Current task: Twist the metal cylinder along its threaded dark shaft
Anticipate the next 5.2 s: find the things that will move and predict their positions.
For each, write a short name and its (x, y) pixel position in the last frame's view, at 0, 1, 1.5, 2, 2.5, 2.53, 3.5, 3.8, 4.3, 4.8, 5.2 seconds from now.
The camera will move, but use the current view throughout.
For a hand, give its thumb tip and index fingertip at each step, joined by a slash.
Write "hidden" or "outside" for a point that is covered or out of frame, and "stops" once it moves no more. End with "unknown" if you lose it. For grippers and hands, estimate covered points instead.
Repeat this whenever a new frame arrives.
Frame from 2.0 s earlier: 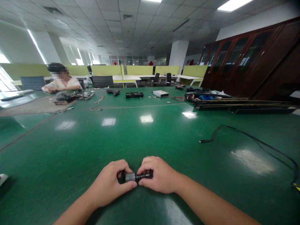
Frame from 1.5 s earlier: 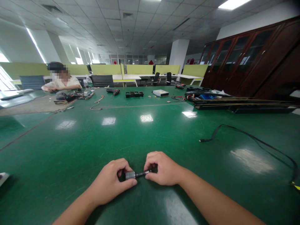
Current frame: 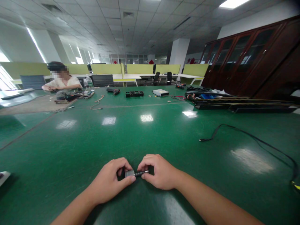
black coil spring: (141, 173) (141, 174) (142, 174) (142, 175) (145, 173) (145, 173) (153, 167) (142, 173) stops
right hand: (144, 177)/(140, 175) (141, 181)/(137, 175) (141, 184)/(139, 176) (141, 183)/(140, 177) (143, 181)/(143, 177) (143, 181)/(143, 177) (151, 173)/(151, 172) (146, 180)/(133, 169) (144, 182)/(133, 163) (141, 178)/(136, 175) (140, 180)/(136, 176)

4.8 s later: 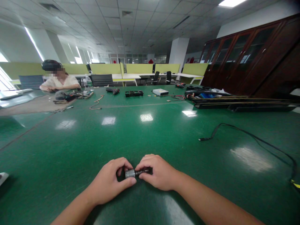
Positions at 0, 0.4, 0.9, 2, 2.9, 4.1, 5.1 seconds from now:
black coil spring: (141, 172) (141, 173) (142, 174) (142, 174) (146, 167) (148, 165) (140, 168)
left hand: (135, 180)/(132, 174) (133, 180)/(132, 175) (132, 183)/(131, 175) (135, 178)/(129, 177) (133, 174)/(127, 173) (132, 173)/(127, 172) (133, 178)/(129, 172)
right hand: (141, 177)/(136, 175) (140, 180)/(136, 175) (139, 182)/(136, 176) (140, 180)/(140, 177) (144, 174)/(144, 171) (145, 170)/(144, 168) (141, 174)/(136, 171)

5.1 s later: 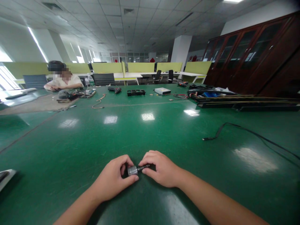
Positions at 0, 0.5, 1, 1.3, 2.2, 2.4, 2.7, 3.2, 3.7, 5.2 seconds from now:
black coil spring: (143, 167) (144, 170) (144, 170) (145, 170) (156, 156) (155, 160) (154, 162) (144, 169) stops
right hand: (144, 173)/(140, 170) (144, 174)/(141, 171) (143, 175)/(140, 171) (143, 176)/(139, 172) (155, 160)/(154, 160) (154, 163)/(153, 163) (152, 167)/(151, 166) (146, 173)/(141, 168) (146, 174)/(142, 171) (145, 176)/(141, 172)

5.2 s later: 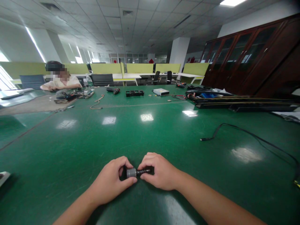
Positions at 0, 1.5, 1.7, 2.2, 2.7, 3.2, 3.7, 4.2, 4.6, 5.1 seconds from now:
black coil spring: (142, 172) (154, 163) (150, 165) (141, 171) (141, 171) (141, 171) (142, 172) (142, 173) (142, 173) (145, 172)
right hand: (143, 177)/(139, 173) (152, 169)/(147, 167) (146, 172)/(140, 166) (144, 174)/(139, 171) (143, 175)/(139, 172) (144, 177)/(139, 173) (141, 179)/(136, 173) (141, 179)/(139, 173) (142, 180)/(141, 174) (144, 178)/(143, 174)

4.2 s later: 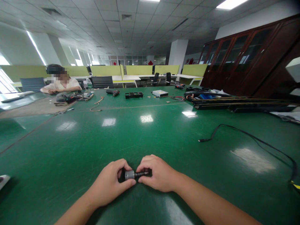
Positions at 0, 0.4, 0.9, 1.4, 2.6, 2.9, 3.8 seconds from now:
black coil spring: (141, 174) (141, 175) (144, 174) (148, 173) (149, 168) (140, 173) (140, 174)
right hand: (140, 181)/(138, 175) (141, 182)/(140, 176) (142, 180)/(142, 176) (146, 179)/(145, 175) (146, 175)/(145, 172) (143, 178)/(137, 171) (141, 179)/(138, 175)

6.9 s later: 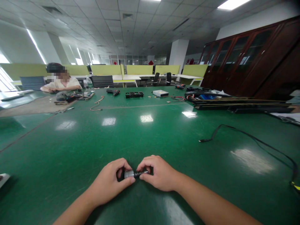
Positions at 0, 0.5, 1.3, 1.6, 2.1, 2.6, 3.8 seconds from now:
black coil spring: (140, 174) (141, 174) (141, 174) (142, 174) (154, 164) (153, 167) (142, 174)
right hand: (142, 178)/(138, 174) (141, 181)/(137, 175) (141, 181)/(139, 176) (142, 179)/(141, 175) (152, 169)/(151, 168) (149, 173)/(148, 172) (142, 181)/(137, 175)

